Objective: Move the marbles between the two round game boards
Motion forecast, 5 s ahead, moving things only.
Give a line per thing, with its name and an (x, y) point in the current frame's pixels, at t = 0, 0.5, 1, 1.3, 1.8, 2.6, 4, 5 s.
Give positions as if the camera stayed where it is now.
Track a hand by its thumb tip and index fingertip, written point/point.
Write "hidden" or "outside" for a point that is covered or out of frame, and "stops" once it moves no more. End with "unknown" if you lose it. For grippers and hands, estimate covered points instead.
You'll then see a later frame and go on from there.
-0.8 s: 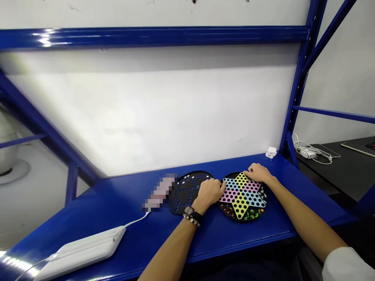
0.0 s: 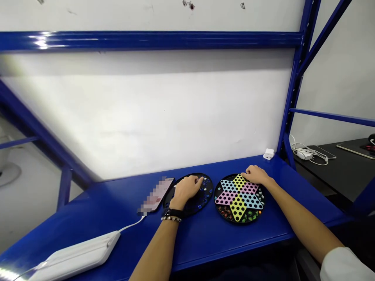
left hand: (203, 176)/(199, 186) (220, 195)/(219, 198) (221, 195)/(215, 200) (208, 180)/(206, 182) (207, 179)/(207, 182) (210, 181)/(209, 184) (211, 182)/(209, 189) (198, 167)/(202, 170)
right hand: (242, 174)/(252, 177) (242, 173)/(252, 177) (241, 167)/(249, 177) (239, 169)/(244, 177) (240, 175)/(242, 178) (246, 176)/(251, 185) (252, 178)/(251, 182) (224, 175)/(226, 177)

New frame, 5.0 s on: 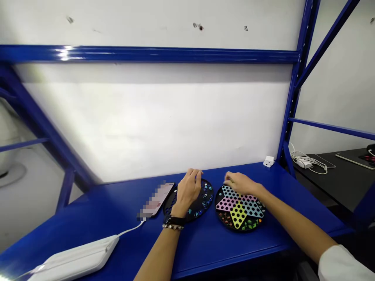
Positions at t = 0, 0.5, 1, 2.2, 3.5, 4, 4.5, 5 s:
round Chinese checkers board with colorful star: (240, 205) (240, 205) (241, 205) (236, 200) (236, 199) (236, 200) (236, 199) (235, 192)
red glass marble: hidden hidden hidden hidden (211, 235) (198, 201) hidden hidden
left hand: (200, 173)/(203, 176) (201, 175)/(204, 174) (221, 194)/(219, 198) (220, 194)/(218, 197) (218, 217)/(213, 215) (199, 200)/(199, 200) (216, 194)/(216, 194) (213, 189)/(213, 190)
right hand: (224, 182)/(226, 184) (197, 204)/(194, 192) (233, 184)/(235, 183) (244, 180)/(245, 181) (243, 180)/(244, 182) (243, 180)/(244, 182) (242, 180)/(243, 182) (247, 179)/(244, 177)

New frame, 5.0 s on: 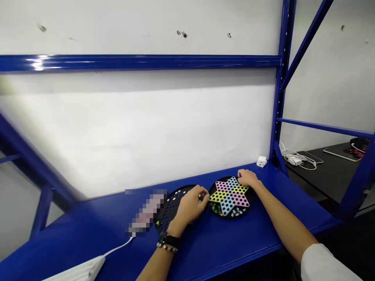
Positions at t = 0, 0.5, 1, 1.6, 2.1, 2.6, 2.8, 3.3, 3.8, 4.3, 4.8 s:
round Chinese checkers board with colorful star: (230, 195) (228, 193) (232, 201) (232, 202) (232, 204) (232, 204) (232, 204) (232, 204) (232, 204) (231, 205) (230, 196)
left hand: (207, 195)/(208, 196) (212, 199)/(211, 193) (215, 198)/(212, 198) (214, 196)/(212, 204) (215, 195)/(211, 207) (198, 197)/(194, 199) (208, 200)/(209, 201) (209, 214)/(210, 217) (211, 211)/(209, 214) (199, 192)/(199, 197) (209, 201)/(210, 201)
right hand: (242, 181)/(239, 179) (232, 178)/(231, 175) (231, 178)/(237, 181) (232, 179)/(237, 182) (232, 179)/(237, 183) (231, 180)/(237, 183) (232, 179)/(237, 184) (231, 181)/(237, 183) (230, 181)/(237, 183) (233, 181)/(234, 182) (243, 180)/(240, 179)

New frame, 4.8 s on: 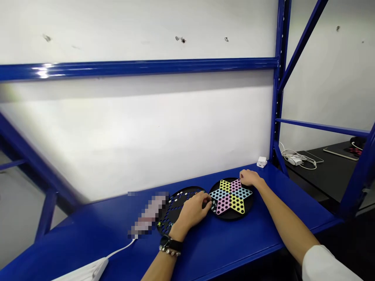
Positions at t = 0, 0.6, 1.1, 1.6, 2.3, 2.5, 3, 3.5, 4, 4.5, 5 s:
round Chinese checkers board with colorful star: (231, 197) (235, 204) (235, 205) (235, 205) (233, 203) (238, 196) (241, 192) (241, 188) stops
left hand: (210, 202)/(211, 202) (216, 199)/(213, 197) (216, 201)/(215, 204) (217, 199)/(214, 207) (198, 195)/(195, 203) (207, 200)/(203, 198) (212, 206)/(207, 191) (212, 207)/(215, 192) (217, 206)/(216, 192) (216, 206)/(216, 192) (203, 193)/(205, 185)
right hand: (243, 180)/(241, 180) (231, 184)/(238, 187) (232, 184)/(239, 186) (231, 184)/(238, 188) (231, 183)/(237, 187) (233, 180)/(238, 181) (220, 189)/(221, 181) (222, 200)/(215, 192) (219, 203)/(215, 190) (219, 203)/(215, 191) (219, 192)/(218, 183)

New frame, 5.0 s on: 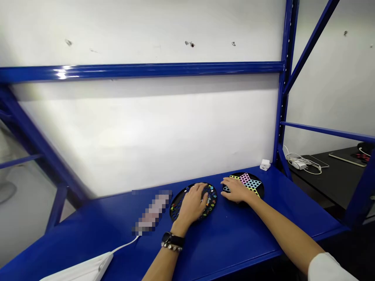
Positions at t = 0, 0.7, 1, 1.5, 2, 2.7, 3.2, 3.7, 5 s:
round Chinese checkers board with colorful star: (243, 190) (238, 196) (237, 198) (237, 208) stops
left hand: (206, 193)/(208, 185) (195, 195)/(198, 193) (197, 197)/(200, 197) (196, 194)/(200, 195) (209, 201)/(211, 197) (209, 202)/(213, 197) (210, 200)/(213, 199) (212, 193)/(214, 192) (204, 202)/(207, 203)
right hand: (222, 193)/(221, 184) (226, 192)/(232, 182) (227, 192)/(234, 185) (231, 187)/(237, 188) (232, 184)/(238, 186) (232, 184)/(238, 186) (231, 185)/(238, 186) stops

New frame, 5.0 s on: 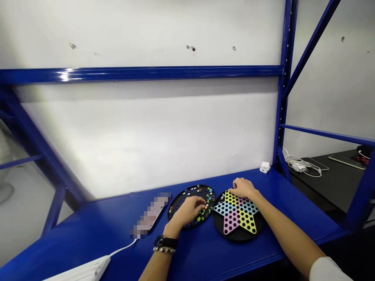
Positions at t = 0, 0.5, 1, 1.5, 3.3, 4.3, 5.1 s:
left hand: (204, 204)/(207, 205) (205, 201)/(208, 198) (201, 201)/(204, 198) (199, 204)/(199, 209) (197, 188)/(202, 184) (209, 190)/(209, 192) (202, 204)/(198, 196)

